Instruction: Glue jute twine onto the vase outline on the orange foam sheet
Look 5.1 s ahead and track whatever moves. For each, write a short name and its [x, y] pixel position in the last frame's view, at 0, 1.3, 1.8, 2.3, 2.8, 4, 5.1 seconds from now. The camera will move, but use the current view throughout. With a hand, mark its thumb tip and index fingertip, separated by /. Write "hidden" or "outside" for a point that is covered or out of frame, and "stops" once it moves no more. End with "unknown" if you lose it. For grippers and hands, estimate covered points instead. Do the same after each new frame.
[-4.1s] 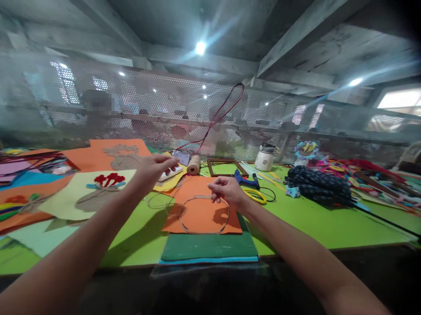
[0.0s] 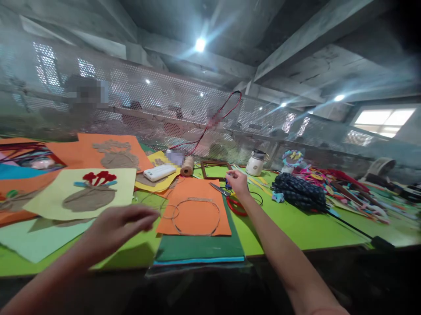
loose strand of jute twine: [160, 207] [167, 206] [184, 197] [189, 200] [194, 194] [170, 183] [164, 197]
left hand: [152, 221]/[154, 219] [173, 197]/[168, 200] [189, 188]/[187, 190] [191, 180]/[195, 179] [193, 192]/[189, 193] [166, 164]/[162, 177] [164, 161]/[165, 164]
right hand: [225, 171]/[226, 176] [222, 186]/[220, 190] [193, 186]/[203, 194] [196, 183]/[198, 189] [195, 181]/[196, 188] [202, 179]/[203, 187] [201, 179]/[198, 181]

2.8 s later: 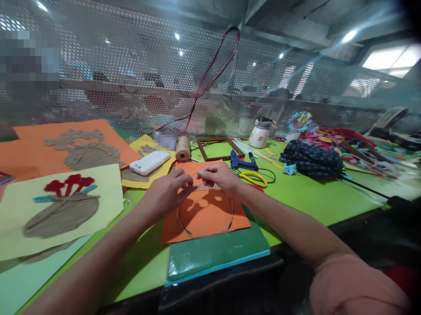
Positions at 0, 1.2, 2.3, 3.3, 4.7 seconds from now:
loose strand of jute twine: [196, 188] [162, 181] [157, 204] [177, 210] [120, 204]
left hand: [195, 186]/[190, 187] [150, 156]/[149, 174] [145, 154]/[146, 158] [180, 173]/[191, 175] unknown
right hand: [195, 173]/[198, 180] [204, 170]/[206, 178] [203, 171]/[200, 173] [179, 211]/[185, 206] [202, 185]/[204, 190]

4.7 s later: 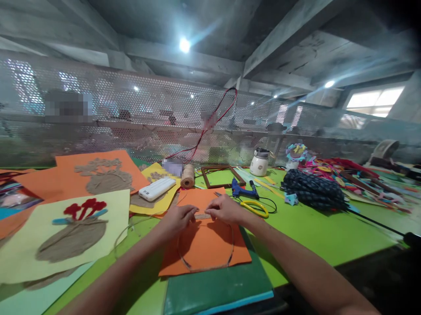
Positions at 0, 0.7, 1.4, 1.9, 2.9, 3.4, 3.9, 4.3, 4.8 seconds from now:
blue hot glue gun: [242, 191] [242, 191] [242, 191] [241, 190] [240, 189] [246, 178] [223, 200] [211, 206] [211, 201]
right hand: [206, 212]/[207, 218] [205, 214]/[203, 216] [211, 201]/[208, 203] [217, 190]/[214, 193] [243, 191]/[243, 187] [251, 186]/[247, 178] [225, 204]/[225, 210] [212, 211]/[219, 217] [211, 207]/[218, 213]

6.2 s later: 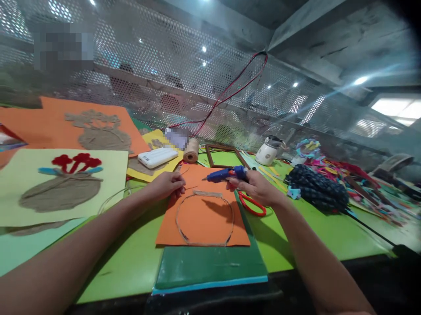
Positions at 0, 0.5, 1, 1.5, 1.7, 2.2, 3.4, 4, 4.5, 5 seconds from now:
blue hot glue gun: [226, 174] [217, 185] [216, 184] [214, 187] [214, 187] [214, 187] [213, 191] [214, 191] [220, 189] [221, 189]
right hand: [229, 182]/[229, 185] [219, 190]/[223, 197] [216, 189]/[221, 196] [214, 193]/[221, 198] [214, 193]/[222, 199] [215, 193]/[221, 199] [213, 197]/[217, 200] [214, 197]/[218, 199] [219, 196]/[225, 199] [220, 195]/[227, 199]

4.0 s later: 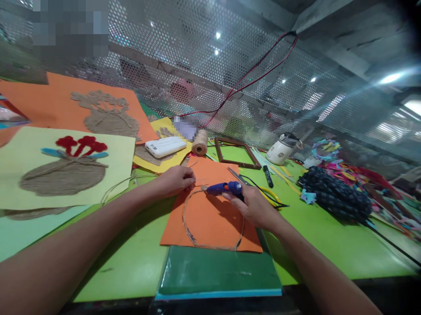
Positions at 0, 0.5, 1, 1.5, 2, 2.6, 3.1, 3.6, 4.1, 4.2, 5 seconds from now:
blue hot glue gun: [225, 188] [231, 187] [233, 186] [234, 185] [235, 185] [248, 183] [247, 183] [255, 184] stops
right hand: [224, 195]/[228, 197] [230, 194]/[235, 198] [232, 193]/[238, 198] [232, 190]/[233, 194] [232, 190]/[235, 194] [244, 189]/[243, 191] [243, 188]/[244, 192] [249, 189]/[251, 193] [249, 189]/[249, 191] [249, 189]/[249, 191] [249, 190]/[251, 195]

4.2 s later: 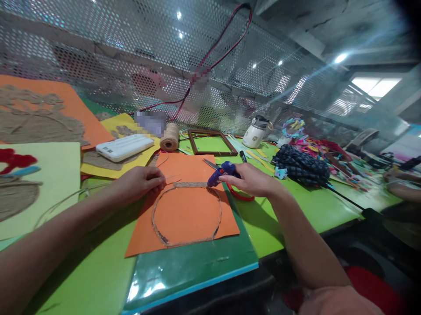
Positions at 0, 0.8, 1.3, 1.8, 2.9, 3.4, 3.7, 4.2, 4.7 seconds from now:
blue hot glue gun: [222, 172] [223, 173] [223, 174] [221, 172] [243, 144] [228, 157] [236, 161] stops
loose strand of jute twine: [69, 196] [69, 196] [67, 197] [65, 198] [60, 201] [61, 201] [70, 197] [81, 198] [92, 192]
left hand: [168, 182]/[163, 187] [169, 182]/[163, 187] [169, 181]/[163, 187] [167, 182]/[163, 187] [161, 170]/[161, 175] [166, 177]/[169, 176] [178, 180]/[181, 180] [186, 182]/[189, 183] [193, 185]/[194, 186]
right hand: [220, 179]/[223, 181] [220, 179]/[225, 184] [221, 179]/[227, 184] [222, 178]/[223, 182] [239, 148]/[238, 143] [231, 162]/[227, 151] [220, 160]/[218, 157] [206, 176]/[206, 178] [211, 178]/[210, 181]

